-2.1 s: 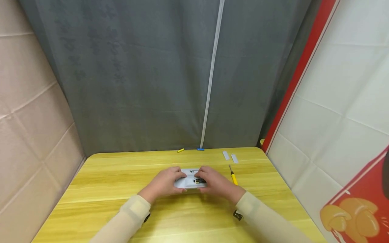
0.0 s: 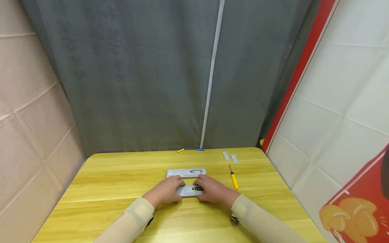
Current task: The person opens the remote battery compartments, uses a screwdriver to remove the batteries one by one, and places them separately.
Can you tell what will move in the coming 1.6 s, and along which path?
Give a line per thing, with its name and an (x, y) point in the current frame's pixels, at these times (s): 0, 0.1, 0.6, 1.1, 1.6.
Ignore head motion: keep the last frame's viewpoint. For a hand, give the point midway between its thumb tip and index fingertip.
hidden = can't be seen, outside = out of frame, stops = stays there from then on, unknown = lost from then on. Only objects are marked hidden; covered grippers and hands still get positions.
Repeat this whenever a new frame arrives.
right hand: (195, 193) (195, 193) (194, 193) (198, 187) (219, 172)

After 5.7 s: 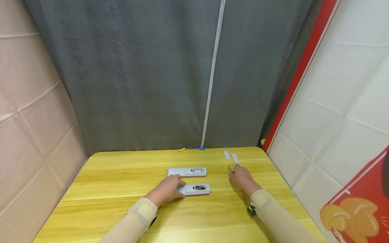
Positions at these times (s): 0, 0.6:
right hand: (234, 174) (224, 176)

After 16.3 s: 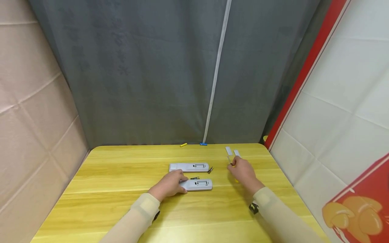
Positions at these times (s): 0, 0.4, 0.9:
yellow-handled screwdriver: (232, 165) (236, 163) (240, 168)

